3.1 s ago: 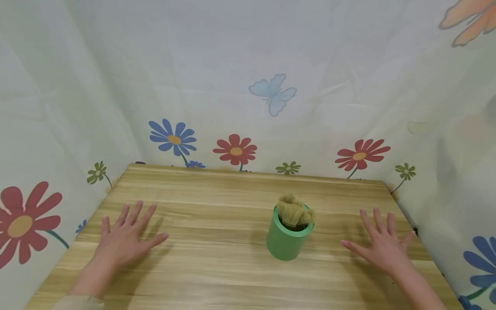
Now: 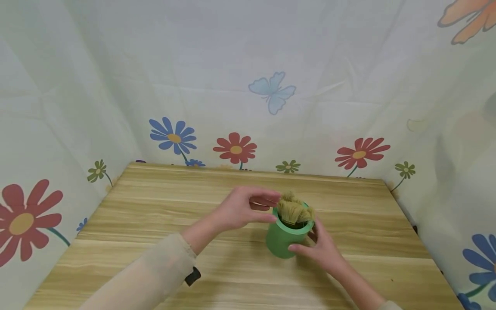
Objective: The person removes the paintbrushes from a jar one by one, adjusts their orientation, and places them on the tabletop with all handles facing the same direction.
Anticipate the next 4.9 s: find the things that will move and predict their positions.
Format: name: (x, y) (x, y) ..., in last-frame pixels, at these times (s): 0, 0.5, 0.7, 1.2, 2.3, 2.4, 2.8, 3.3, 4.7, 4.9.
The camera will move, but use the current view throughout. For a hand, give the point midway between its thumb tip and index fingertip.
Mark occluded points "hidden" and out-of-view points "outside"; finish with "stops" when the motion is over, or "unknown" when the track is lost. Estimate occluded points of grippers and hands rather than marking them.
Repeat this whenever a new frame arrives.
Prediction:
wide yellow-handled paintbrush: hidden hidden hidden hidden hidden hidden (297, 220) (296, 218) (258, 180) (250, 178)
left hand: (273, 206) (279, 208) (281, 208) (286, 207) (284, 207) (284, 209) (288, 215) (288, 212) (245, 154) (239, 152)

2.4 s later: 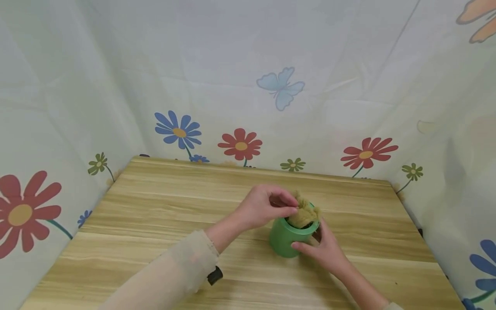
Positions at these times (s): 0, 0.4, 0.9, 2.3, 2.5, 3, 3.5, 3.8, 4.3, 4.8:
wide yellow-handled paintbrush: hidden (304, 219) (303, 217) (266, 177) (257, 175) (226, 189) (192, 197) (178, 199) (167, 203) (163, 205)
left hand: (292, 208) (295, 214) (295, 211) (254, 150) (247, 148) (222, 157) (191, 163) (177, 165) (167, 172) (165, 174)

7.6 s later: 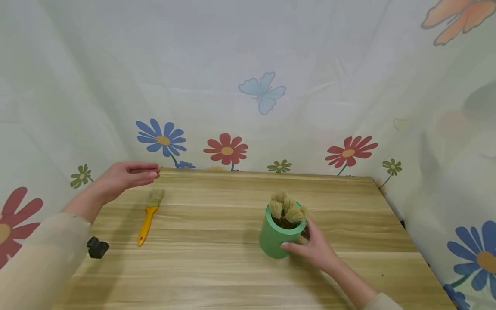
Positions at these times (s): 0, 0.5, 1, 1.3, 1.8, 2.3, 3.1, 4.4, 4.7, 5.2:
narrow yellow-handled paintbrush: hidden hidden hidden (276, 210) (276, 210) (276, 210) (281, 217) (267, 192) (260, 183) (233, 182)
left hand: (155, 170) (183, 171) (224, 184) (244, 193) (258, 205) (268, 205) (276, 211) (255, 166) (245, 154) (220, 155)

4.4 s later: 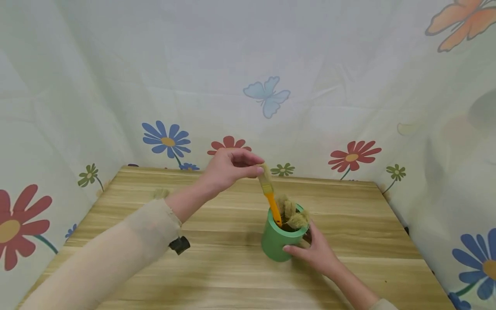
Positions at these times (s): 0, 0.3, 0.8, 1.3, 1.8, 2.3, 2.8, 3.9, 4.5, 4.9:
narrow yellow-handled paintbrush: (269, 194) (262, 185) (236, 184) (207, 188) (188, 201) (182, 208) (183, 211) (179, 210) (177, 211) (174, 212)
left hand: (258, 168) (248, 156) (223, 156) (198, 161) (183, 173) (179, 179) (182, 180) (179, 182) (180, 184) (177, 185)

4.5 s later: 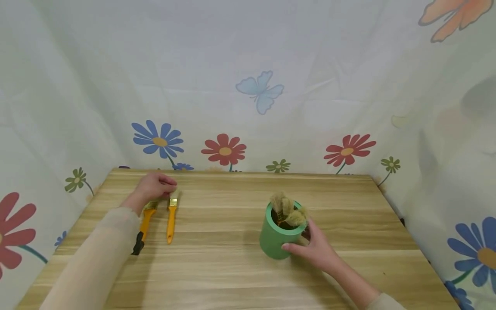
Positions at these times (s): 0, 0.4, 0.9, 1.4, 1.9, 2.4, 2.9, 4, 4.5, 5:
narrow yellow-handled paintbrush: (172, 214) (166, 215) (166, 212) (159, 217) stops
left hand: (174, 185) (171, 186) (170, 185) (168, 185) (171, 175) (185, 165) (212, 174) (263, 196) (270, 197) (273, 198)

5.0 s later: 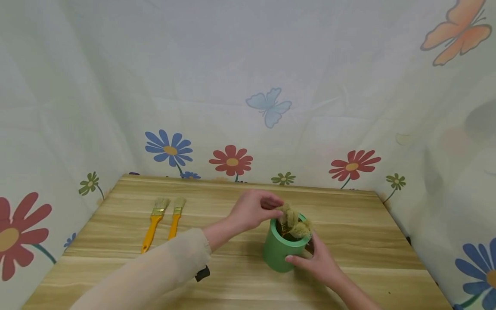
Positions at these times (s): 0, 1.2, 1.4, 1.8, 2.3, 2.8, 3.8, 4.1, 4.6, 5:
wide yellow-handled paintbrush: (285, 215) (283, 209) (284, 206) (282, 196) (281, 191) (271, 187) (218, 202) (205, 214) (196, 219) (193, 221)
left hand: (278, 208) (278, 183) (278, 180) (274, 168) (272, 162) (260, 157) (212, 168) (202, 179) (195, 185) (191, 186)

